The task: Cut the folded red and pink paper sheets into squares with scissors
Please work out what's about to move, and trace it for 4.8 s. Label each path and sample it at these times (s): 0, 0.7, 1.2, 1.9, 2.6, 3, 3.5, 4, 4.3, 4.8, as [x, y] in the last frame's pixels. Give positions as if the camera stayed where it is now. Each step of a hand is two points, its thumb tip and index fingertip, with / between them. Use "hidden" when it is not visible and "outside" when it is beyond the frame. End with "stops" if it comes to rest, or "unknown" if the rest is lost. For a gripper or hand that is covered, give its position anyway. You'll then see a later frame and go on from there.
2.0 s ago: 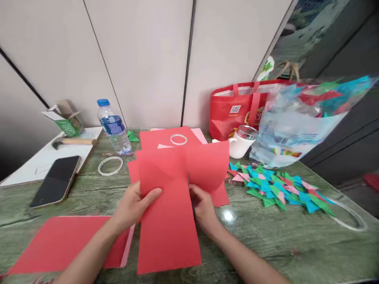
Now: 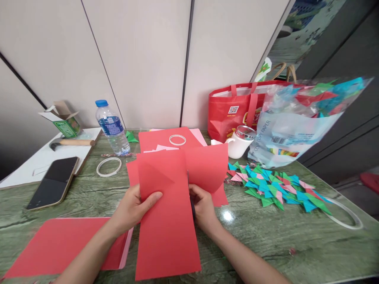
red paper sheet, trimmed to a rectangle: [168, 209] [168, 210] [168, 212] [168, 212] [170, 212] [170, 214] [170, 215] [170, 216] stops
red paper half-sheet: [207, 166] [208, 166] [211, 169] [209, 168] [214, 170] [217, 172] [218, 173] [219, 174] [220, 175] [223, 177]
left hand: [162, 192]/[161, 195] [161, 192]/[161, 197] [162, 195]/[163, 199] [162, 195]/[163, 198] [163, 197]/[166, 197] [165, 198]/[167, 199] [164, 199]/[167, 199] [165, 200]/[167, 199] [164, 200]/[167, 199] [167, 202]/[166, 205]
right hand: [176, 201]/[178, 194] [177, 201]/[178, 195] [179, 199]/[180, 193] [178, 200]/[179, 196] [180, 198]/[181, 192] [181, 198]/[182, 190] [182, 196]/[183, 190] [182, 196]/[182, 187] stops

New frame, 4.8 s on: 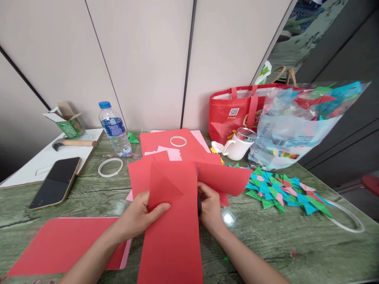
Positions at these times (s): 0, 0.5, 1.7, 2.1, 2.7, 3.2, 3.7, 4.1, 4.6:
black-handled scissors: [198, 193] [199, 192] [202, 177] [195, 187] [214, 179] [234, 181] [203, 183] [191, 191] [197, 188]
red paper sheet, trimmed to a rectangle: [173, 218] [174, 219] [178, 220] [167, 196] [184, 168] [206, 167] [211, 161] stops
red paper sheet with centre fold: [140, 175] [140, 175] [140, 175] [140, 175] [140, 175] [140, 175] [148, 180] [146, 172] [187, 182]
left hand: [168, 202]/[167, 205] [169, 204]/[169, 206] [173, 208]/[172, 210] [158, 185]/[159, 190] [163, 188]/[157, 168] [161, 206]/[163, 176] [162, 204]/[164, 175] [152, 188]/[158, 186] unknown
right hand: [185, 194]/[185, 189] [185, 194]/[187, 191] [186, 195]/[188, 186] [183, 194]/[182, 189] [203, 177]/[208, 171] [228, 175]/[235, 171] [193, 182]/[194, 175] [183, 189]/[180, 183] [192, 184]/[182, 180]

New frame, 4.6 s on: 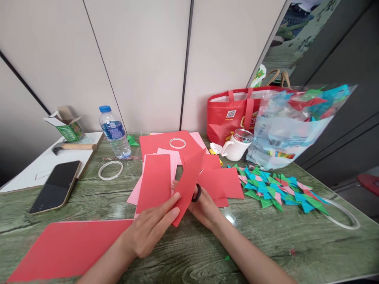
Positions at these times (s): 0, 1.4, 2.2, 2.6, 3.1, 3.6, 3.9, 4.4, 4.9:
black-handled scissors: [197, 189] [206, 182] [208, 181] [209, 184] [177, 206] [179, 208] stops
red paper sheet with centre fold: [187, 183] [175, 181] [167, 163] [153, 153] [153, 143] [165, 149] stops
right hand: [192, 185]/[182, 182] [192, 184]/[198, 178] [196, 180]/[203, 174] [196, 187]/[195, 178] [167, 220]/[168, 207] [169, 221]/[170, 208] stops

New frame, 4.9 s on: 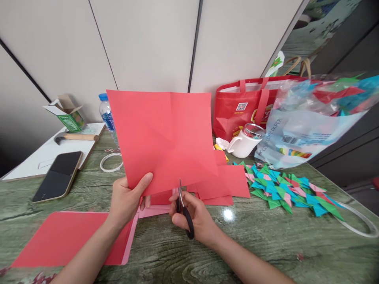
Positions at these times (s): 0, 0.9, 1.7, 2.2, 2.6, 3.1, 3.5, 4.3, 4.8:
black-handled scissors: [183, 207] [183, 206] [185, 204] [185, 205] [185, 204] [185, 202] [186, 199] [185, 204] [187, 205]
red paper sheet with centre fold: [168, 142] [167, 141] [173, 145] [173, 145] [173, 145] [173, 144] [173, 149] [173, 156] [174, 156]
left hand: [151, 177]/[146, 195] [151, 178]/[146, 199] [156, 180]/[148, 204] [157, 181]/[149, 203] [156, 181]/[149, 203] [156, 181]/[150, 203] [152, 179]/[153, 169] [151, 181]/[152, 172] [153, 180]/[153, 177]
right hand: [171, 220]/[172, 204] [169, 218]/[174, 206] [172, 216]/[175, 203] [172, 214]/[176, 202] [173, 213]/[176, 203] [172, 210]/[176, 204] [174, 205]/[177, 200] [172, 213]/[176, 207] [173, 214]/[177, 209]

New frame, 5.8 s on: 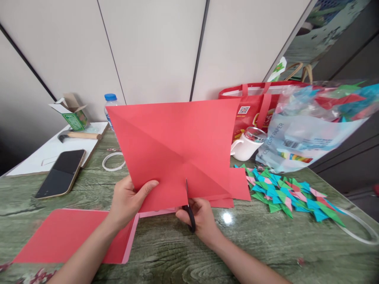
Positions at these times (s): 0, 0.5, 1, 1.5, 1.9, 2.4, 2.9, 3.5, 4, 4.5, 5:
black-handled scissors: [189, 205] [189, 205] [190, 205] [189, 202] [184, 205] [185, 202] [184, 207] [100, 251] outside outside [191, 199]
red paper sheet with centre fold: [179, 155] [179, 155] [179, 154] [168, 151] [167, 152] [173, 155] [172, 154] [90, 124] [124, 139] [172, 154] [169, 153]
stack of red and pink paper: [76, 236] [76, 236] [76, 236] [76, 236] [76, 236] [76, 236] [76, 236] [85, 240] [87, 281] [91, 264] [91, 264]
left hand: [155, 179]/[154, 174] [156, 179]/[153, 175] [156, 179]/[154, 175] [151, 171]/[148, 167] [151, 171]/[148, 168] [156, 176]/[152, 173] [155, 171]/[151, 165] [91, 155]/[84, 151] [115, 164]/[111, 157] [159, 175]/[157, 170] [157, 175]/[154, 175]
right hand: [175, 213]/[180, 212] [175, 212]/[180, 211] [174, 212]/[184, 213] [178, 207]/[185, 195] [176, 216]/[178, 179] [174, 210]/[175, 182] [171, 211]/[175, 201] [98, 282]/[103, 243] outside outside/[156, 265] [187, 208]/[180, 182]

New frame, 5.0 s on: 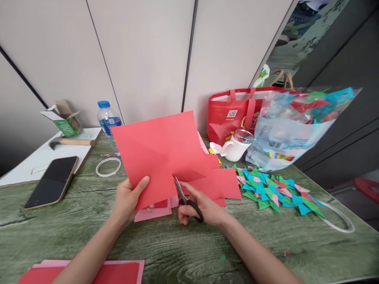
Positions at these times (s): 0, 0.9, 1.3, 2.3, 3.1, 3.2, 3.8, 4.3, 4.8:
red paper sheet with centre fold: [162, 157] [171, 166] [172, 166] [173, 168] [171, 171] [170, 174] [171, 178] stops
left hand: [151, 178]/[148, 179] [163, 189]/[159, 194] [162, 192]/[159, 196] [163, 192]/[159, 198] [153, 185]/[155, 180] [152, 185]/[153, 181] [156, 189]/[156, 189] stops
right hand: [180, 210]/[173, 185] [178, 215]/[176, 199] [178, 215]/[178, 199] [176, 219]/[179, 203] [175, 216]/[181, 206] [175, 218]/[180, 207] [175, 217]/[178, 206] stops

